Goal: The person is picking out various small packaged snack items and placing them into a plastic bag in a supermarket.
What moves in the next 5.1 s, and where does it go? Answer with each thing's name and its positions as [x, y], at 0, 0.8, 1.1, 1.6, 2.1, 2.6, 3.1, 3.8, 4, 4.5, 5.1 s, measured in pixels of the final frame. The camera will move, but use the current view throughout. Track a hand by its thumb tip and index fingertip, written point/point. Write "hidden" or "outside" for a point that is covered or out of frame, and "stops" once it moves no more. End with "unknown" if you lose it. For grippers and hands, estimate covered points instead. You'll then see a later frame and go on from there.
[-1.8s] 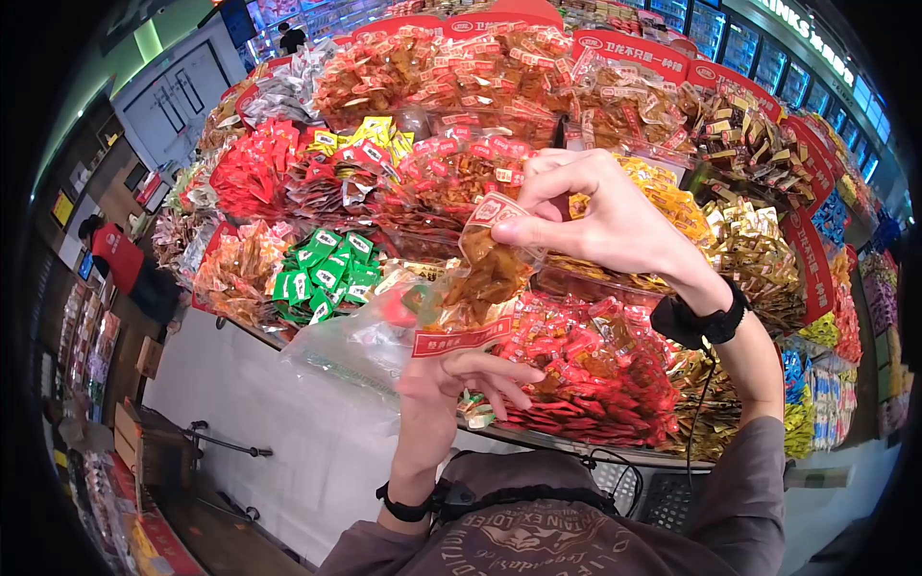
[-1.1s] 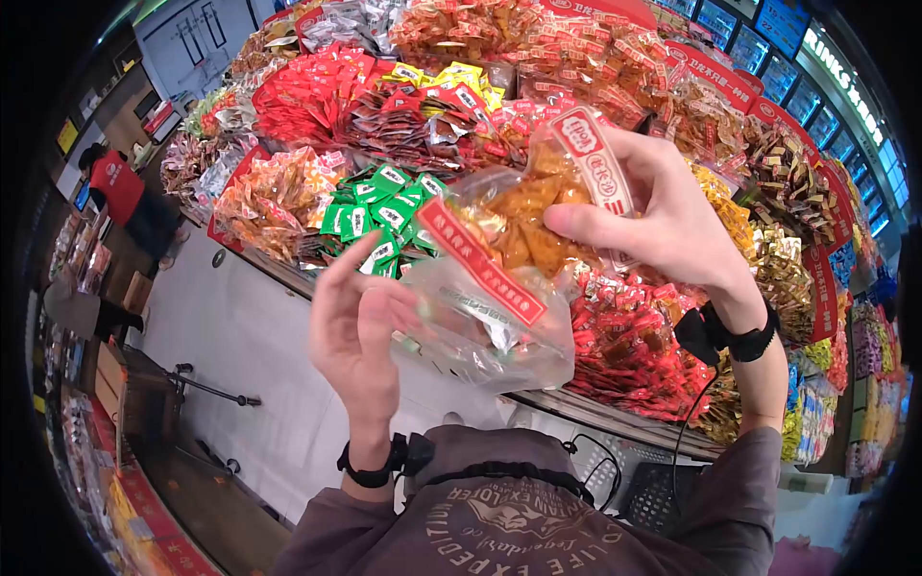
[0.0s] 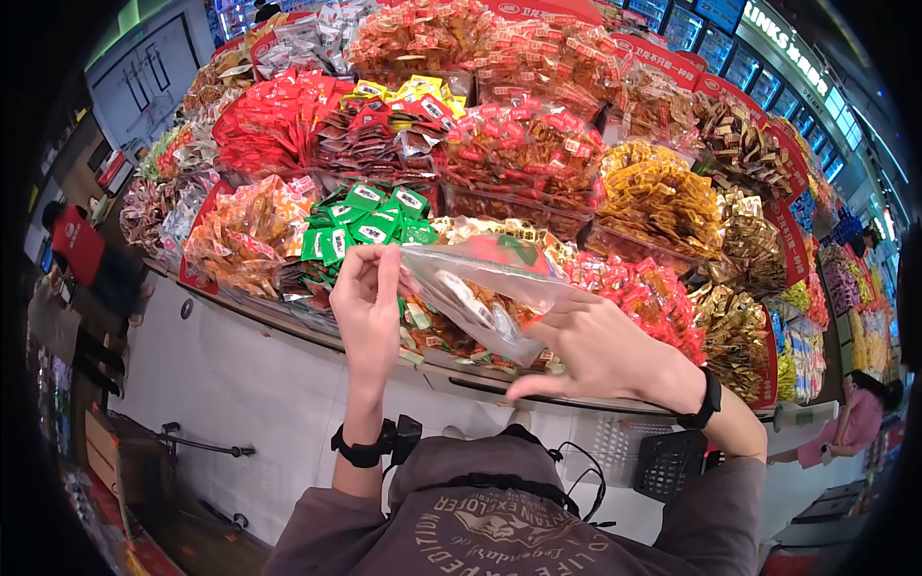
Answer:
clear plastic bag: [475, 295] [584, 175] [600, 208] [623, 246] [600, 259] [602, 262] [614, 261] [594, 254] [581, 225] [532, 230] [508, 257]
left hand: [394, 250]/[399, 254] [485, 68]/[495, 78] [513, 165]/[505, 158] [596, 265]/[548, 213] [590, 265]/[571, 226] [594, 265]/[570, 230] [599, 258]/[586, 256] [560, 262]/[554, 267] [544, 238]/[545, 243] [484, 210]/[481, 209] [453, 263]/[451, 260]
right hand: [515, 361]/[535, 318] [660, 126]/[658, 121] [654, 179]/[652, 172] [673, 216]/[666, 212] [859, 276]/[875, 299] [820, 264]/[824, 272] [628, 247]/[625, 233] [638, 249]/[632, 243] [632, 216]/[617, 205] [572, 208]/[560, 193] [526, 245]/[523, 221]

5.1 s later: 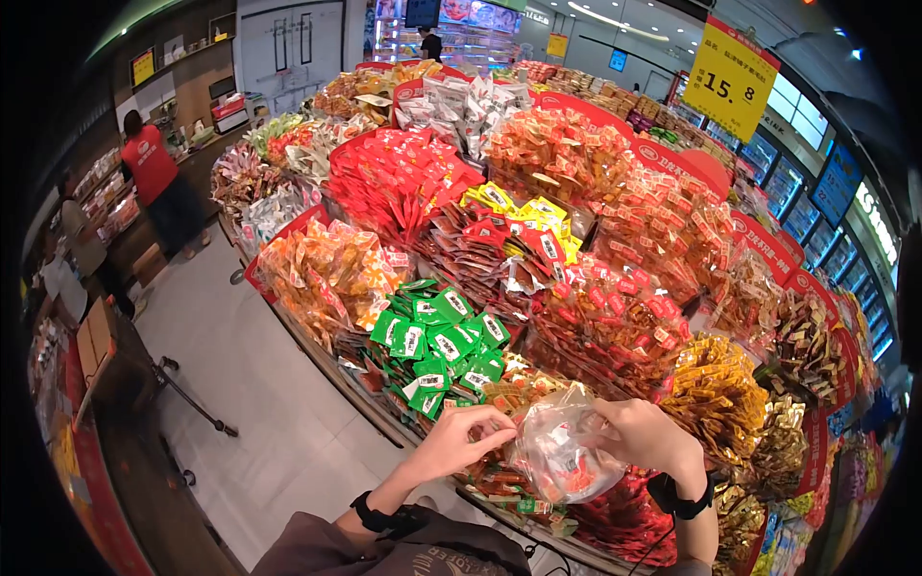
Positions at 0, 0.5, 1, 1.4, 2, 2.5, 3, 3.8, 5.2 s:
clear plastic bag: [565, 446] [562, 448] [562, 449] [560, 446] [555, 447] [552, 454] [561, 457] [601, 483] [633, 485]
green snack packet: hidden [390, 324] [390, 324] [390, 324] [390, 324] [394, 327] [443, 365] [620, 439] [686, 430]
left hand: [515, 432]/[514, 426] [463, 414]/[463, 411] [411, 381]/[407, 378] [400, 375]/[403, 349] [407, 372]/[403, 346] [407, 340]/[408, 331] [428, 357]/[441, 354] [565, 448]/[570, 404] [600, 414]/[614, 428]
right hand: [585, 443]/[593, 419] [578, 440]/[585, 433] [572, 434]/[577, 430] [569, 434]/[577, 430] [571, 441]/[578, 433] [571, 446]/[582, 441] [576, 408]/[586, 402] [612, 445]/[630, 401] [661, 427]/[658, 423]

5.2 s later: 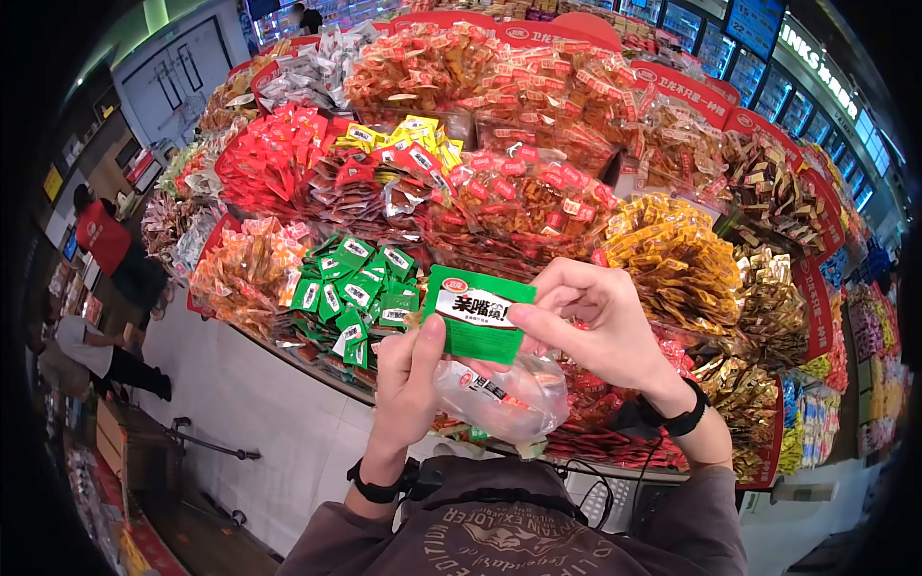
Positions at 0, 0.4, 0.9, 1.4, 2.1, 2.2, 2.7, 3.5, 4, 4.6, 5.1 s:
clear plastic bag: [504, 396] [501, 397] [468, 373] [469, 360] [556, 278] [562, 302] [556, 346] [678, 428] [663, 413] [664, 443] [737, 410]
green snack packet: [478, 314] [509, 348] [483, 350] [462, 351] hidden hidden hidden hidden [623, 447] [626, 471] [716, 432]
left hand: [434, 316]/[476, 326] [463, 380]/[455, 320] [434, 324]/[431, 311] [408, 296]/[414, 305] [500, 174]/[507, 196] [499, 224]/[501, 216] [558, 347]/[540, 307] [680, 397]/[700, 368] [608, 470]/[592, 384] [600, 489]/[587, 433] [686, 441]/[680, 393]
right hand: [516, 313]/[519, 308] [533, 354]/[549, 340] [504, 386]/[511, 367] [518, 399]/[526, 356] [623, 280]/[623, 270] [612, 300]/[619, 293] [606, 341]/[598, 326] [655, 433]/[665, 384] [658, 427]/[663, 401] [695, 427]/[688, 398] [766, 392]/[755, 385]

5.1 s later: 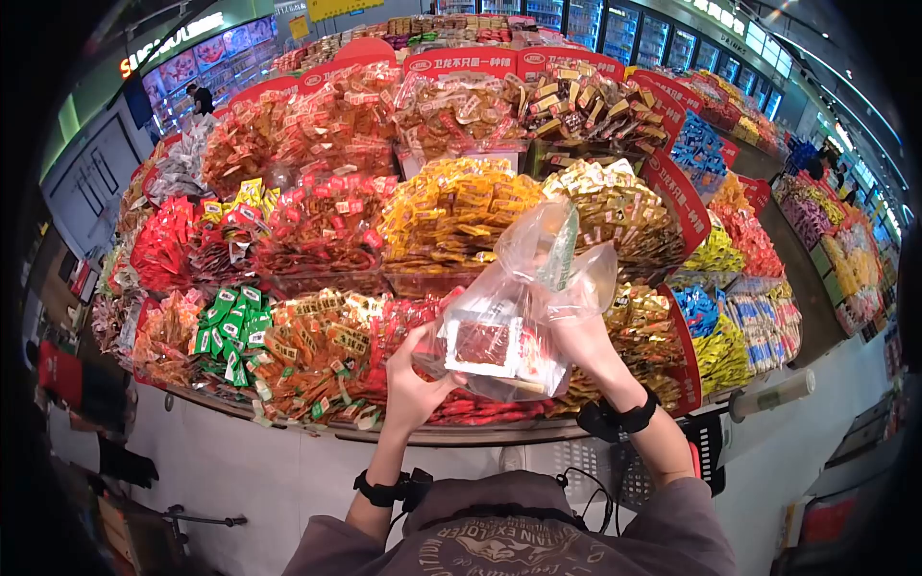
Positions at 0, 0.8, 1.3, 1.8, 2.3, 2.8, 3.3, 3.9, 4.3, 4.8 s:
clear plastic bag: [516, 314] [522, 298] [532, 312] [527, 318] [528, 320] [526, 317] [526, 318] [532, 317] [532, 341] [535, 356]
left hand: [468, 364]/[439, 317] [511, 353]/[486, 296] [521, 357]/[526, 311] [515, 360]/[515, 318] [513, 355]/[514, 315] [517, 359]/[514, 316] [515, 360]/[515, 317] [531, 362]/[519, 317] [570, 371]/[530, 317] [565, 370]/[552, 337]
right hand: [529, 280]/[525, 279] [525, 291]/[519, 277] [522, 310]/[512, 287] [530, 306]/[516, 294] [531, 309]/[516, 294] [532, 305]/[514, 289] [530, 306]/[515, 292] [535, 316]/[514, 292] [557, 360]/[530, 325] [559, 395]/[550, 351]

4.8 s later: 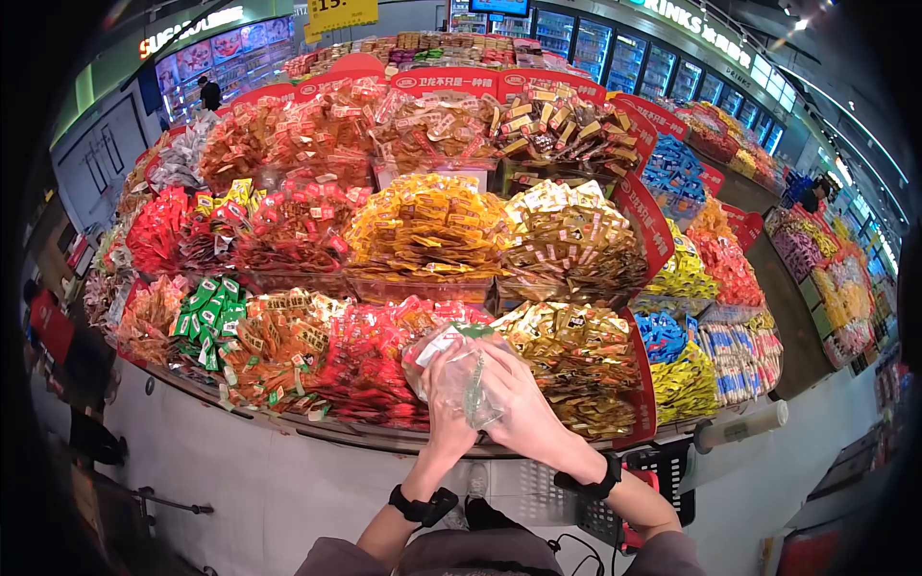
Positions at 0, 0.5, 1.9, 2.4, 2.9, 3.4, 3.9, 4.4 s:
clear plastic bag: [461, 372] [482, 385] [569, 379] [559, 377] [522, 337] [523, 317] [516, 328] [515, 353]
gold snack packet: hidden hidden hidden hidden [627, 318] [601, 256] [554, 268] [501, 288]
left hand: [494, 389]/[481, 355] [510, 391]/[505, 366] [558, 367]/[535, 345] [542, 354]/[527, 329] [497, 307]/[490, 288] [538, 312]/[511, 267] [536, 353]/[504, 285] [499, 311]/[497, 304]
right hand: [482, 412]/[471, 367] [518, 443]/[520, 391] [653, 451]/[648, 448] [647, 355]/[644, 340] [654, 319]/[657, 318] [634, 271]/[626, 277] [587, 287]/[584, 289] [535, 329]/[534, 325]

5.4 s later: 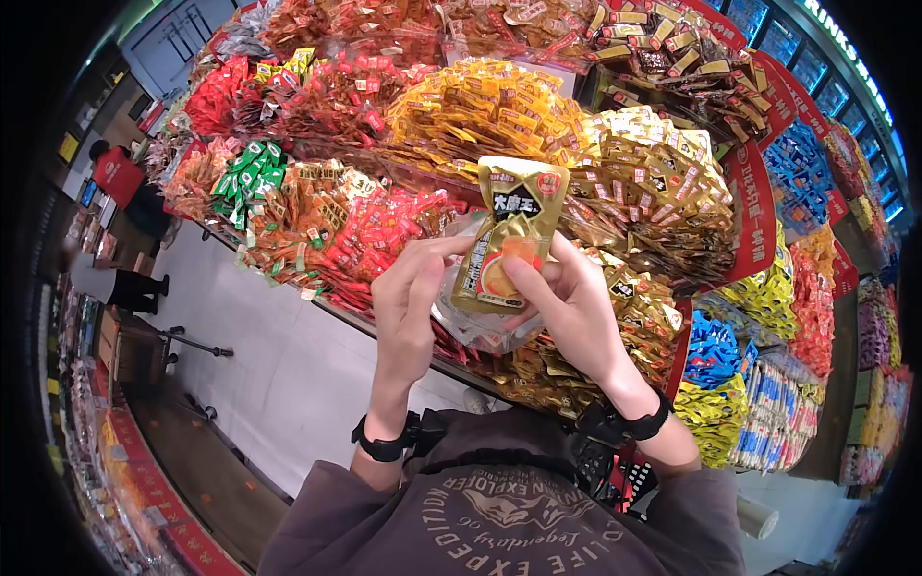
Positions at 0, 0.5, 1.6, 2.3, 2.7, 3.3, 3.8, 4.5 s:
clear plastic bag: [483, 305] [491, 284] [551, 279] [584, 341] [578, 315] [560, 290] stops
gold snack packet: [510, 235] [552, 209] [626, 195] [585, 226] [627, 207] [618, 218] stops
left hand: [456, 257]/[469, 248] [439, 275]/[435, 269] [446, 259]/[400, 219] [577, 228]/[546, 196] [587, 255]/[580, 211] [568, 247]/[565, 211] [562, 252]/[566, 224] [560, 267]/[555, 228]
right hand: [506, 269]/[499, 242] [556, 238]/[553, 237] [653, 218]/[621, 211] [632, 248]/[602, 245] [646, 241]/[639, 224] [643, 222]/[626, 212] [645, 220]/[624, 209] [646, 230]/[650, 182]

